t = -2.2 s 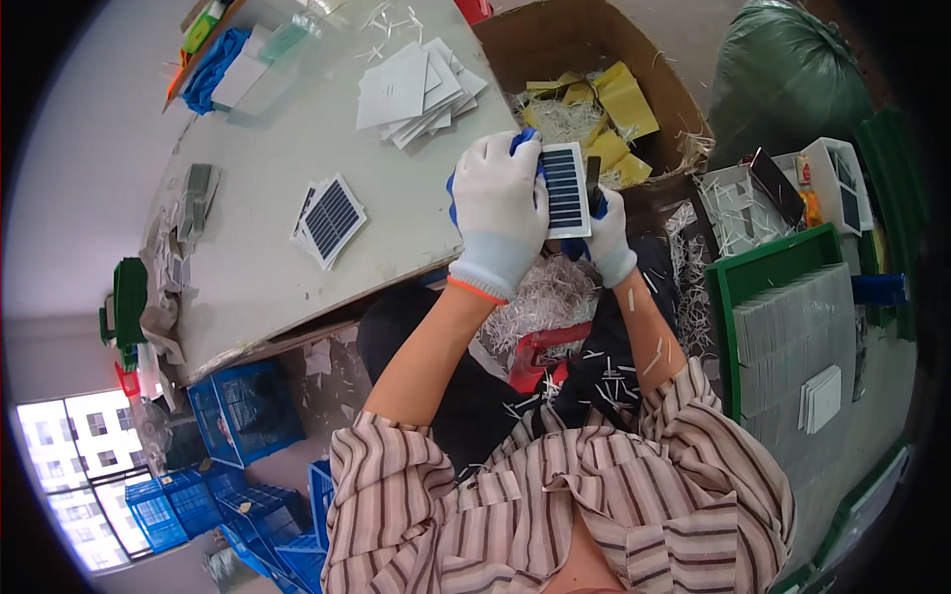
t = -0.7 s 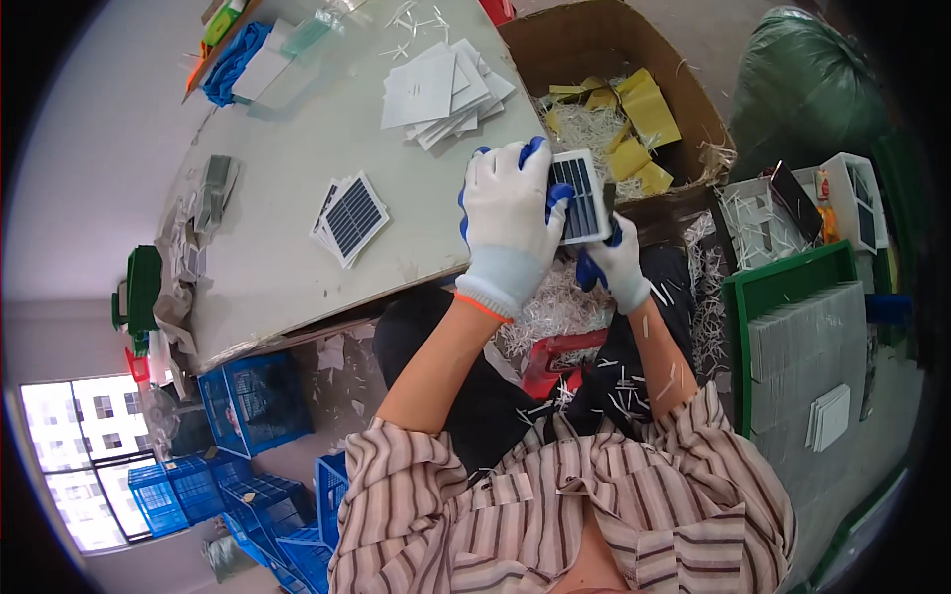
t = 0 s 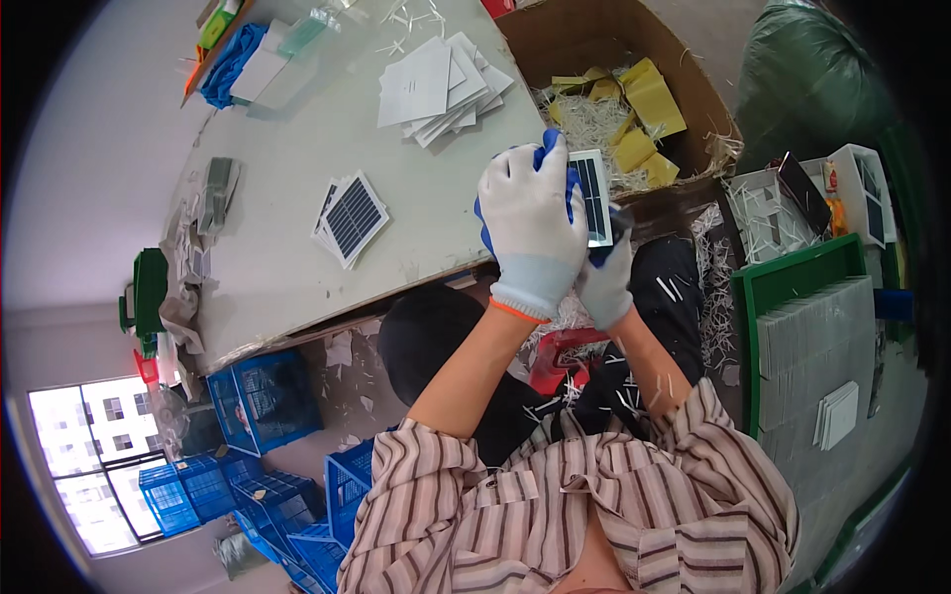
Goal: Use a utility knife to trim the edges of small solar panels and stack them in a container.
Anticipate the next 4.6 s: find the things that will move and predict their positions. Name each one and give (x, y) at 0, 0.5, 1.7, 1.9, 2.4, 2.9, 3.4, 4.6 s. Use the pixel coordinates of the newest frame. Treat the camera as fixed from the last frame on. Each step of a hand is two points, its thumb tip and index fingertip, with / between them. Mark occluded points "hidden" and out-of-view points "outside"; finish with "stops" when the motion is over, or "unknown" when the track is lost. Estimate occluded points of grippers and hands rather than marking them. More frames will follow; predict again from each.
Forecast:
utility knife: (620, 218) (620, 206) (623, 206) (618, 211) (627, 221) (647, 182) (653, 248) (631, 213)
small solar panel: (569, 199) (562, 199) (570, 205) (572, 209) (575, 204) (575, 213) (479, 112) (427, 80)
small solar panel: (354, 217) (354, 217) (354, 217) (354, 217) (354, 217) (354, 217) (354, 217) (563, 211)
left hand: (563, 191)/(561, 140) (551, 200)/(547, 146) (554, 206)/(560, 149) (554, 200)/(576, 150) (560, 200)/(568, 154) (558, 199)/(559, 145) (426, 128)/(420, 107) (563, 248)/(568, 192)
right hand: (571, 226)/(590, 200) (581, 228)/(582, 217) (584, 225)/(585, 218) (579, 240)/(581, 235) (579, 223)/(589, 206) (608, 210)/(599, 205) (607, 259)/(597, 254) (600, 235)/(598, 233)

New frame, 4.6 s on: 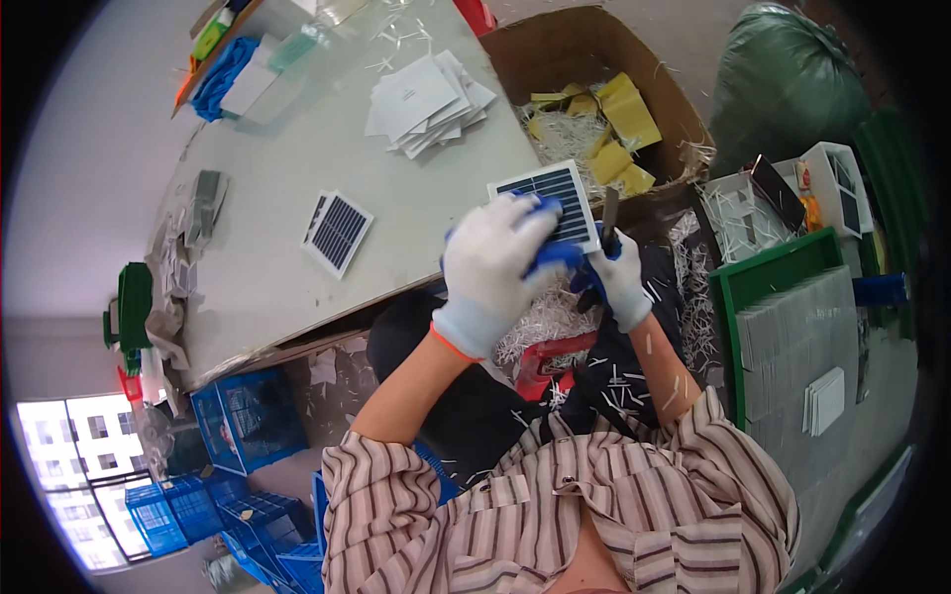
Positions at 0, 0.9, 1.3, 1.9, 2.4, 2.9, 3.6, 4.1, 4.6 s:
utility knife: (609, 218) (606, 222) (581, 165) (593, 259) hidden hidden (549, 302) (563, 287) (572, 270)
left hand: (546, 251)/(549, 198) (553, 193)/(550, 150) (539, 194)/(531, 145) (543, 194)/(543, 152) (542, 191)/(535, 150) (552, 197)/(559, 153) (535, 192)/(540, 162) (539, 192)/(541, 161) (547, 201)/(543, 158)
right hand: (581, 240)/(578, 239) (564, 229)/(582, 202) (586, 197)/(559, 198) (556, 269)/(563, 247) (526, 196)/(545, 171) (531, 190)/(538, 181) (539, 300)/(541, 292) (549, 286)/(550, 270) (541, 209)/(548, 193)

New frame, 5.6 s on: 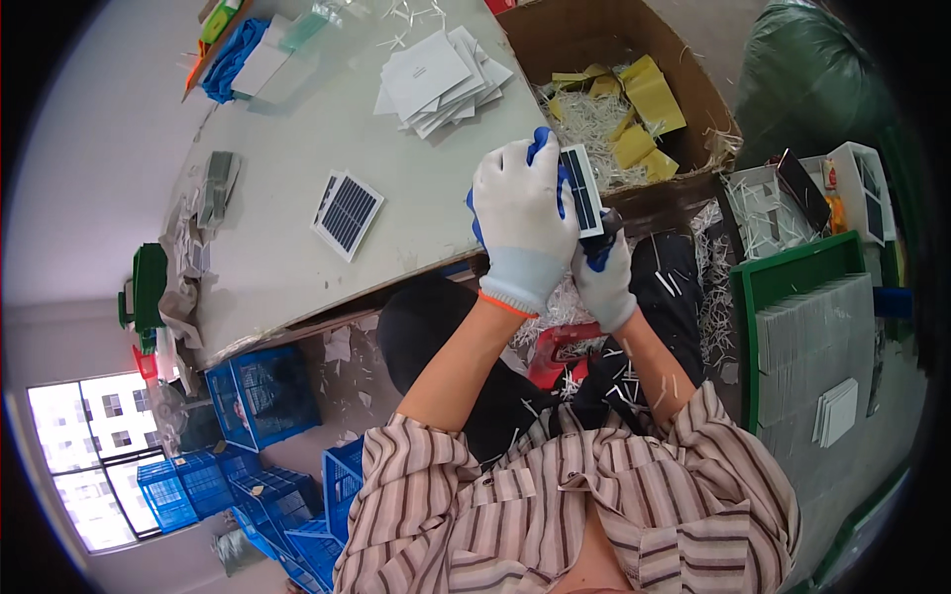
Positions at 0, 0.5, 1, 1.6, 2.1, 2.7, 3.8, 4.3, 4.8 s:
utility knife: (608, 224) (591, 173) (638, 153) (699, 236) (683, 230) (630, 211) hidden (615, 205) (622, 202)
small solar panel: (559, 195) (558, 188) (563, 199) (422, 64) stops
small solar panel: (348, 214) (348, 214) (348, 214) (348, 214) (349, 211) (553, 204) (573, 196) (570, 193) (578, 187)
left hand: (558, 186)/(558, 139) (554, 182)/(556, 134) (567, 194)/(575, 143) (408, 81)/(405, 43) (360, 224)/(337, 184) (562, 195)/(557, 141) (572, 179)/(573, 132) (564, 182)/(572, 137) (573, 185)/(572, 135)
right hand: (566, 236)/(584, 213) (541, 191)/(575, 162) (592, 179)/(589, 165) (661, 229)/(655, 216) (651, 234)/(649, 226) (597, 234)/(598, 225) (568, 165)/(557, 148) (579, 240)/(575, 231) (567, 208)/(580, 181)

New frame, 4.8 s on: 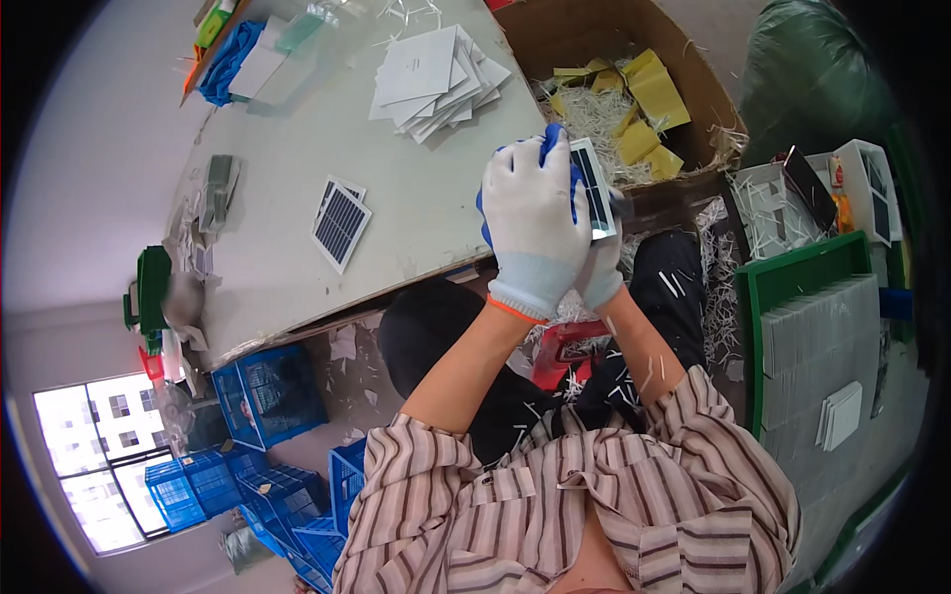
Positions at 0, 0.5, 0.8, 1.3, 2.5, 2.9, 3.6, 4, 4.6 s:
utility knife: (620, 203) (614, 206) (581, 284) hidden (574, 287) (598, 173) (686, 215) (683, 232) (626, 207)
small solar panel: (572, 193) (555, 196) (555, 199) (561, 199) (552, 195) (562, 195) (425, 124) (419, 64) (419, 64)
small solar panel: (340, 226) (340, 226) (340, 226) (340, 226) (340, 226) (340, 226) (340, 226) (340, 226) (508, 193)
left hand: (568, 189)/(566, 138) (544, 194)/(545, 148) (548, 183)/(556, 143) (560, 189)/(558, 136) (546, 186)/(550, 143) (549, 191)/(552, 140) (463, 148)/(456, 109) (425, 165)/(380, 95) (502, 243)/(505, 193)
right hand: (564, 210)/(577, 183) (577, 223)/(580, 214) (563, 287)/(560, 278) (553, 174)/(554, 159) (564, 298)/(559, 278) (552, 200)/(566, 181) (652, 222)/(637, 218) (650, 242)/(637, 240) (598, 235)/(599, 228)

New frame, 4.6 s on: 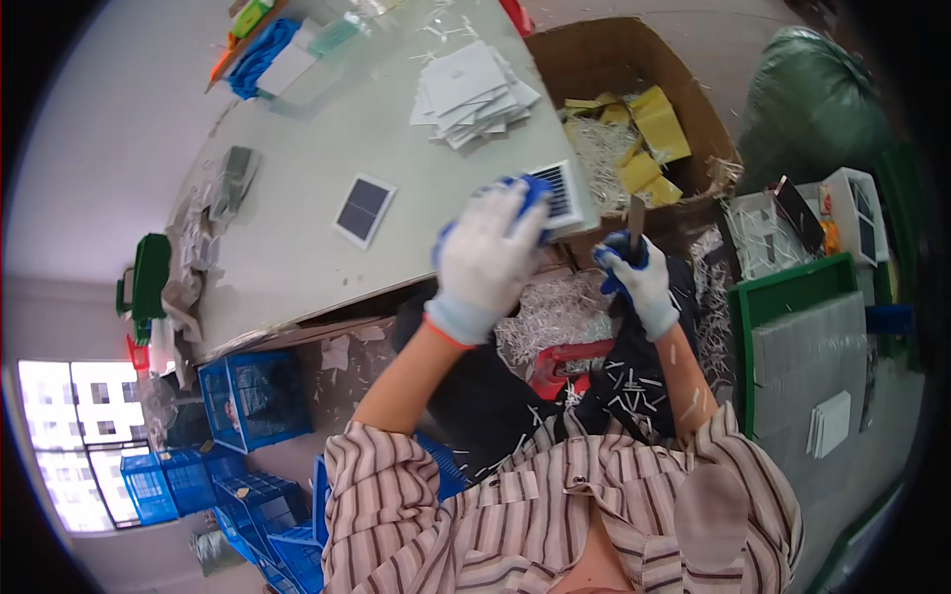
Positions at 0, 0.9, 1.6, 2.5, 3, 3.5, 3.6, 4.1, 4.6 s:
utility knife: (635, 227) (633, 248) (630, 231) (578, 313) (612, 244) (635, 190) (634, 182) (623, 221) (621, 241)
small solar panel: (538, 200) (588, 198) (588, 200) (583, 208) (590, 204) (587, 212) (586, 216) (579, 213) (578, 211)
left hand: (526, 247)/(536, 200) (584, 183)/(590, 155) (589, 189)/(584, 146) (571, 194)/(579, 158) (584, 201)/(583, 155) (581, 207)/(592, 164) (587, 211)/(593, 165) (570, 199)/(578, 167) (578, 204)/(576, 160)
right hand: (607, 251)/(608, 245) (599, 260)/(598, 252) (588, 234)/(606, 213) (577, 290)/(574, 279) (582, 203)/(586, 191) (598, 203)/(609, 194) (601, 204)/(605, 196) (589, 245)/(587, 236) (580, 249)/(597, 226)

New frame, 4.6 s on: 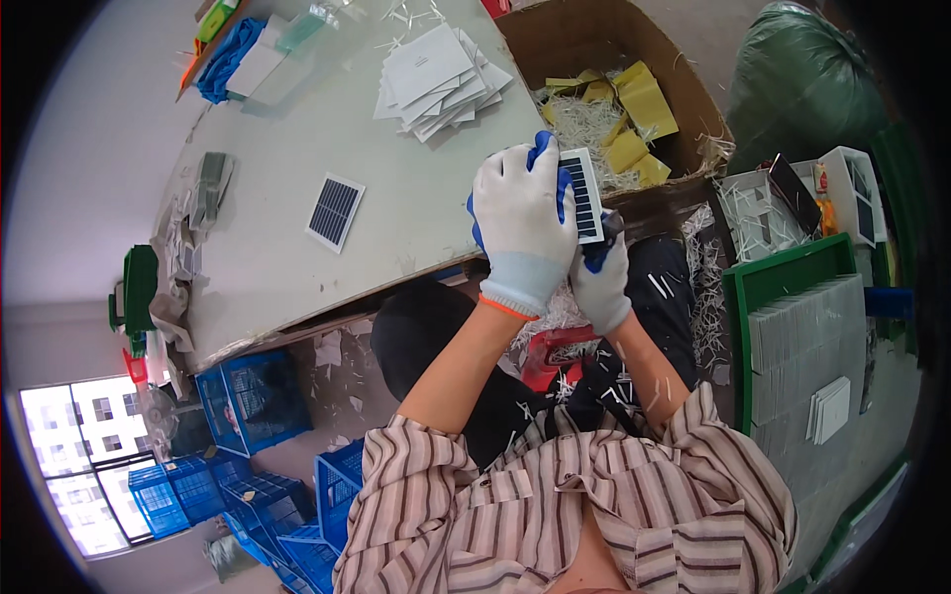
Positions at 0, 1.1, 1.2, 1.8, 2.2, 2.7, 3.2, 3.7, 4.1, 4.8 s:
utility knife: (609, 226) (607, 234) (610, 228) (636, 170) (668, 258) (668, 245) (632, 220) (621, 201) (573, 282) (580, 124)
small solar panel: (560, 199) (563, 199) (566, 198) (564, 201) (558, 227) (434, 65) stops
small solar panel: (334, 211) (334, 211) (334, 211) (334, 211) (334, 211) (334, 211) (471, 205) (574, 197) (570, 193) (576, 200)
left hand: (560, 191)/(556, 144) (553, 186)/(562, 140) (553, 188)/(561, 142) (564, 193)/(571, 143) (522, 210)/(528, 173) (433, 131)/(399, 88) (494, 239)/(483, 193) (568, 185)/(574, 147) (567, 177)/(570, 144) (573, 189)/(573, 141)
right hand: (565, 236)/(583, 211) (574, 251)/(591, 222) (570, 245)/(589, 216) (617, 186)/(600, 186) (625, 278)/(625, 262) (656, 272)/(653, 251) (613, 243)/(610, 227) (588, 221)/(591, 221) (560, 288)/(557, 274) (575, 168)/(561, 149)

